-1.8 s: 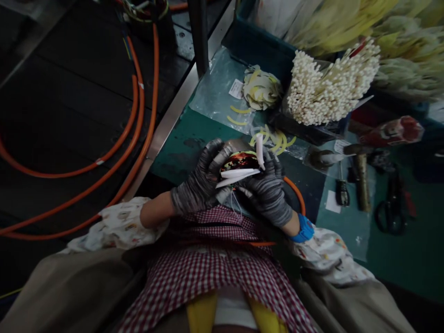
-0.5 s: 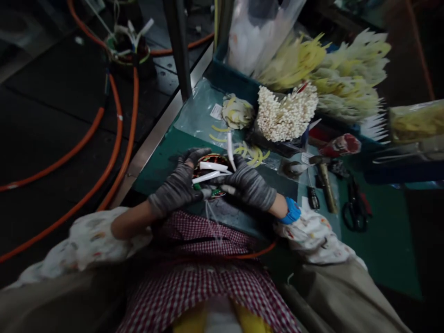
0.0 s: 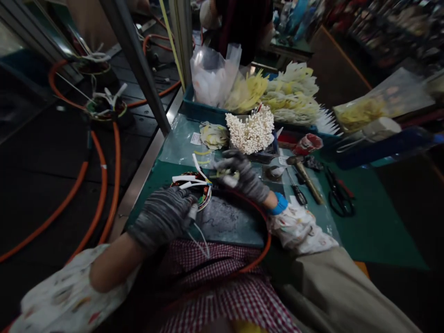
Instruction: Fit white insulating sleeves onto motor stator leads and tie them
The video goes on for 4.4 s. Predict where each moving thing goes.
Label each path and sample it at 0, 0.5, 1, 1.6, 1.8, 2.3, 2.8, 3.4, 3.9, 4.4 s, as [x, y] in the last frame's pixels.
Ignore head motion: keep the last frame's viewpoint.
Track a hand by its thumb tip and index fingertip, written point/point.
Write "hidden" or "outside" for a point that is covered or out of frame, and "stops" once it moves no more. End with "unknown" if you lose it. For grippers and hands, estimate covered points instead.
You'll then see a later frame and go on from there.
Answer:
white cable tie: hidden hidden [228, 209] [219, 215] [210, 212] hidden hidden hidden hidden hidden
left hand: [194, 205]/[193, 206] [173, 208]/[196, 204] [198, 212]/[196, 206] [203, 207]/[196, 205] [204, 208]/[197, 205] [204, 205]/[201, 201] [204, 207]/[198, 204] [203, 205]/[198, 202] [202, 207]/[199, 202] [177, 210]/[193, 210]
right hand: [224, 172]/[222, 167] [263, 142]/[265, 141] [255, 187]/[253, 187] [241, 221]/[240, 220] [218, 222]/[214, 214] [197, 186]/[195, 189] [203, 196]/[201, 193] [204, 210]/[201, 207] [188, 185]/[185, 186] [197, 186]/[188, 175]

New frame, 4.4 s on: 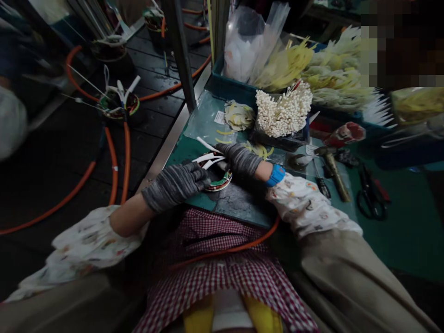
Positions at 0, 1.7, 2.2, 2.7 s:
white cable tie: hidden [254, 190] [229, 199] hidden
left hand: [198, 183]/[212, 186] [218, 187]/[214, 183] stops
right hand: [216, 165]/[209, 153] [276, 160]/[275, 158] [240, 205]/[232, 207] unknown

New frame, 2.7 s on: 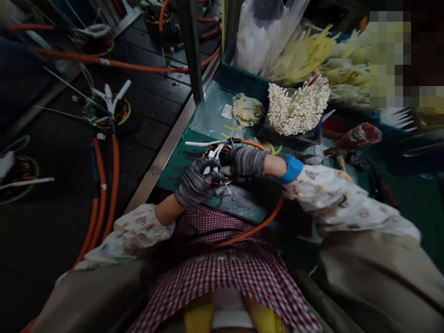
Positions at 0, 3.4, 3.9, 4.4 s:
motor stator with orange cable: [219, 165] [232, 187] [248, 180] [252, 176]
white cable tie: hidden [235, 214] [247, 209] [259, 203]
left hand: [223, 185]/[220, 176] [233, 190]/[240, 175] [263, 171]/[263, 164] [271, 160]/[264, 148]

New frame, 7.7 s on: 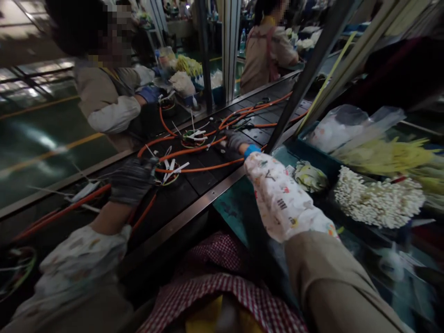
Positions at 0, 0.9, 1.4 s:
orange cable: hidden [256, 150] [239, 131]

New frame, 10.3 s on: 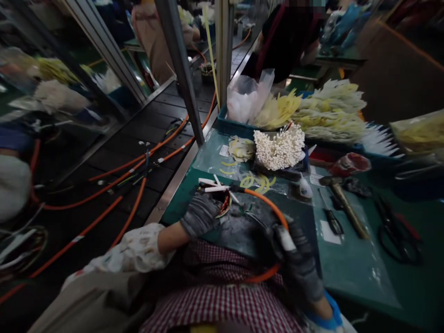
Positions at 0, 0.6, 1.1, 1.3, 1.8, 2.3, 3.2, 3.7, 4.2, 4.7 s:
motor stator with orange cable: [216, 201] [216, 204] [218, 204] [219, 203] [228, 209] [225, 209] [220, 203] stops
green circuit board with white wires: hidden hidden hidden hidden hidden hidden [252, 201] [225, 214] [242, 202] [254, 199]
right hand: [272, 232]/[271, 217] [225, 217]/[223, 212] [226, 215]/[225, 207] [239, 215]/[241, 203] [245, 222]/[246, 217] [244, 243]/[239, 232] [244, 207]/[233, 201] [220, 224]/[217, 222] [247, 202]/[237, 197] [255, 202]/[246, 192]

